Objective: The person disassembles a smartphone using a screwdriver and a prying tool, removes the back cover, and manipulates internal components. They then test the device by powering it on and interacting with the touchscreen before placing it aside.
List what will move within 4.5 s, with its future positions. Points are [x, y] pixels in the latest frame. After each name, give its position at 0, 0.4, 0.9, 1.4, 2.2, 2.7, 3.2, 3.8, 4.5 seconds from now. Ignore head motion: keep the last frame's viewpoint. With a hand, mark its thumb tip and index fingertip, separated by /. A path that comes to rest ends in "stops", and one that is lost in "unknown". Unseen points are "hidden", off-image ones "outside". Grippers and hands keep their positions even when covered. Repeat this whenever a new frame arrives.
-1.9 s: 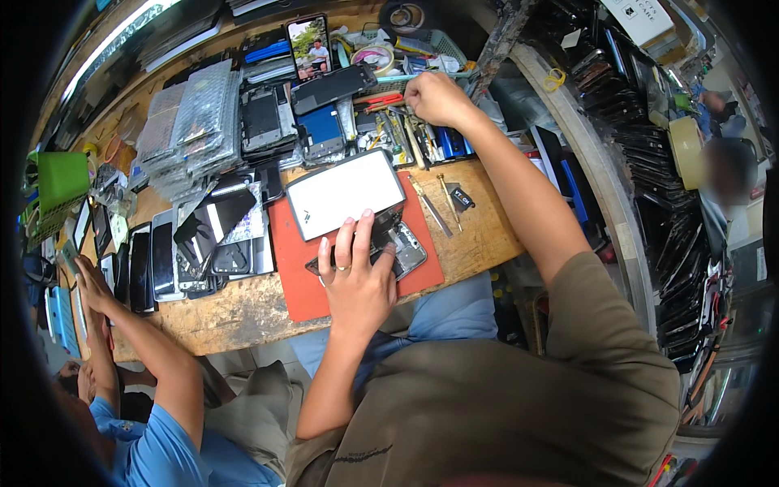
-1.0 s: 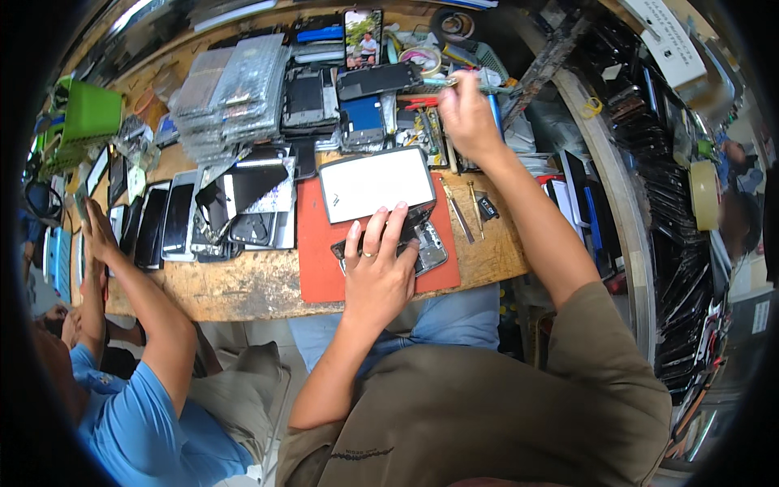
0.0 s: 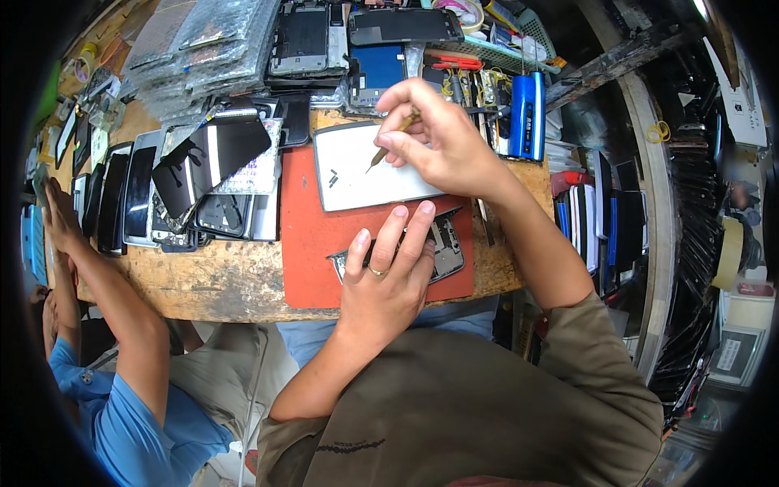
brass precision screwdriver: [391, 142] [458, 145] [473, 231] [463, 231] [464, 231] [465, 230] [469, 230] [459, 225] [438, 196]
opened black smartphone with raised screen: [408, 250] [410, 245] [407, 235] [407, 235] [406, 232] [407, 232] [407, 232] [406, 232] [400, 235]
right hand: [384, 134]/[385, 116] [449, 129]/[462, 111] [472, 218]/[479, 208] [458, 220]/[465, 207] [459, 220]/[467, 209] [457, 220]/[468, 209] [460, 222]/[470, 209] [453, 219]/[463, 206] [441, 233]/[443, 211]

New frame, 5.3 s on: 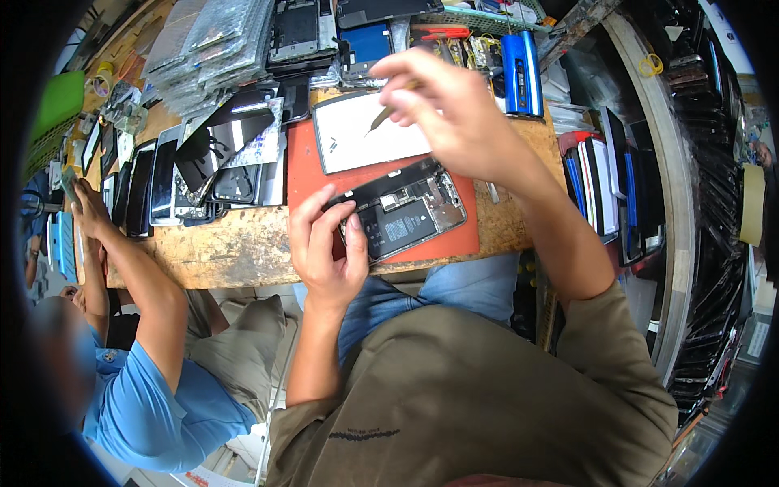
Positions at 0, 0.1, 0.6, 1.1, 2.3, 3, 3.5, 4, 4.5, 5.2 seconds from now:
brass precision screwdriver: [388, 111] [354, 122] [353, 122] [408, 178] [414, 187] [419, 186] [436, 183] [434, 186] [428, 187] [419, 190]
left hand: [348, 216]/[346, 204] [352, 219]/[346, 204] [362, 219]/[358, 202] [374, 210]/[365, 196] [378, 215]/[373, 206] [370, 214]/[366, 209] [352, 206]/[347, 211] [364, 210]/[358, 206] [364, 211]/[362, 205] [371, 211]/[368, 205]
right hand: [395, 95]/[382, 78] [354, 108]/[341, 96] [351, 106]/[340, 94] [415, 163]/[397, 139] [421, 172]/[401, 147] [426, 171]/[408, 146] [439, 174]/[427, 157] [432, 177]/[436, 161] [433, 183]/[422, 156] [428, 178]/[410, 148]

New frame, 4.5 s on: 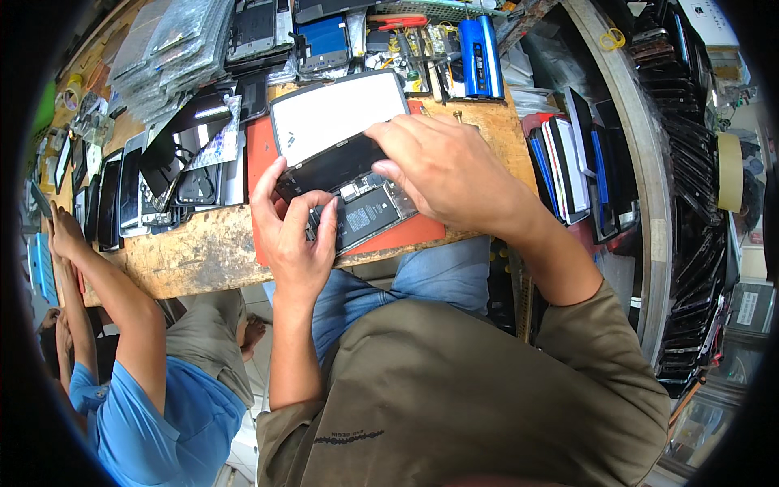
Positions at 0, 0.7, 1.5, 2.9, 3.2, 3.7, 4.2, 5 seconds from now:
brass precision screwdriver: [385, 173] [376, 175] [360, 186] [358, 186] [357, 186] [355, 187] hidden hidden
left hand: [326, 204]/[323, 198] [332, 204]/[329, 198] [335, 204]/[331, 197] [330, 206]/[328, 198] [333, 206]/[328, 197] [338, 208]/[326, 194] [324, 214]/[301, 174] [326, 217]/[313, 185]
right hand: [392, 169]/[380, 143] [384, 163]/[364, 133] [368, 175]/[351, 150] [362, 173]/[341, 146] [360, 173]/[339, 145] [359, 172]/[338, 145] [412, 176]/[393, 151] [407, 183]/[394, 161]

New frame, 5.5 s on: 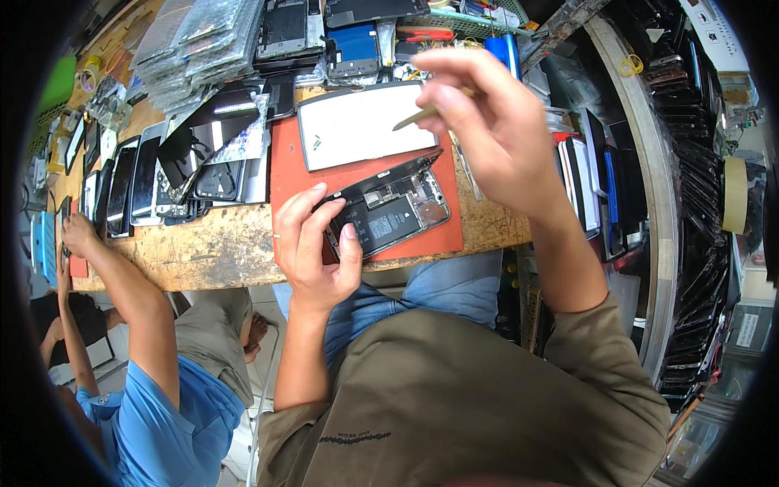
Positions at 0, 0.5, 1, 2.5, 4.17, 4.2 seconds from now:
brass precision screwdriver: [428, 113] [321, 140] hidden hidden [331, 136] [332, 136]
small metal connector bracket: [316, 141] hidden hidden [378, 198] hidden hidden
left hand: [344, 228]/[337, 201] [352, 233]/[344, 207] [353, 230]/[343, 206] [315, 203]/[322, 183] [345, 233]/[345, 213] [346, 234]/[347, 216]
right hand: [442, 93]/[421, 68] [328, 137]/[320, 132] [325, 148]/[318, 132] [402, 214]/[405, 213] [325, 119]/[314, 108] [324, 122]/[313, 111]

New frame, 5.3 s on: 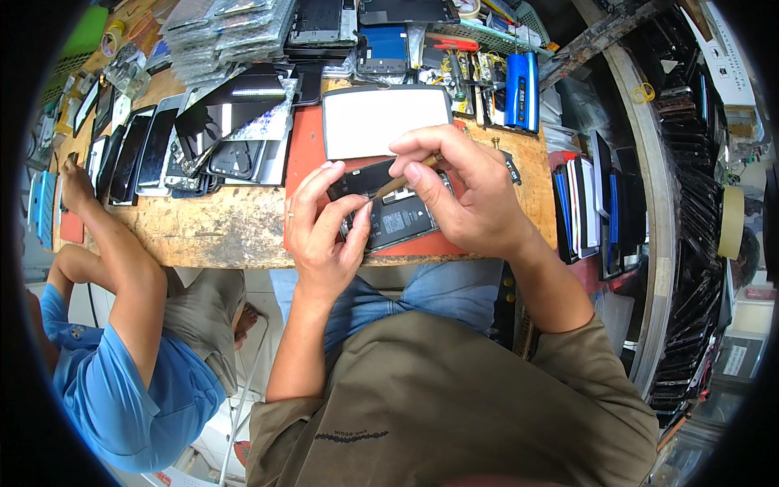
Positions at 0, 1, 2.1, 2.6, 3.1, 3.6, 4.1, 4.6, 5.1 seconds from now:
brass precision screwdriver: [403, 179] [399, 181] [427, 164] [410, 176] [406, 178] [406, 180] [428, 173] [418, 179] hidden
left hand: [362, 205]/[360, 200] [363, 206]/[360, 203] [353, 201]/[356, 194] [364, 202]/[360, 193] [365, 204]/[362, 196] [366, 205]/[361, 195] [351, 195]/[355, 184] [317, 186]/[323, 160] [374, 203]/[376, 192]
right hand: [409, 170]/[397, 148] [405, 170]/[392, 150] [440, 144]/[425, 122] [425, 163]/[407, 139] [419, 166]/[402, 140] [417, 170]/[402, 147] [437, 160]/[425, 141] [425, 168]/[412, 151] [418, 182]/[402, 159]

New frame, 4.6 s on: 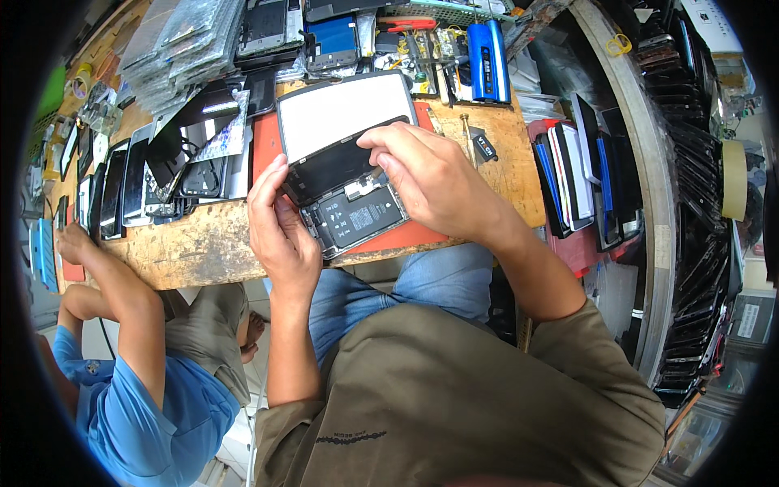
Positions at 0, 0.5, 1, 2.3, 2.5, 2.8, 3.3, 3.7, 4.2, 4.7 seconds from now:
brass precision screwdriver: [377, 170] hidden hidden hidden [371, 174] [361, 180] [341, 200] [348, 188] [338, 84] [351, 81]
left hand: [281, 193]/[282, 167] [342, 200]/[342, 189] [364, 198]/[359, 191] [351, 198]/[352, 181] [290, 192]/[285, 154] [294, 192]/[281, 151] [300, 199]/[304, 190] [321, 208]/[318, 201] [337, 206]/[333, 201] [335, 199]/[329, 190]
right hand: [383, 158]/[366, 142] [377, 174]/[356, 154] [386, 177]/[364, 149] [381, 172]/[375, 154] [388, 173]/[368, 150] [375, 174]/[362, 157] [351, 191]/[340, 174] [362, 174]/[349, 155] [337, 62]/[327, 63] [356, 58]/[345, 54]

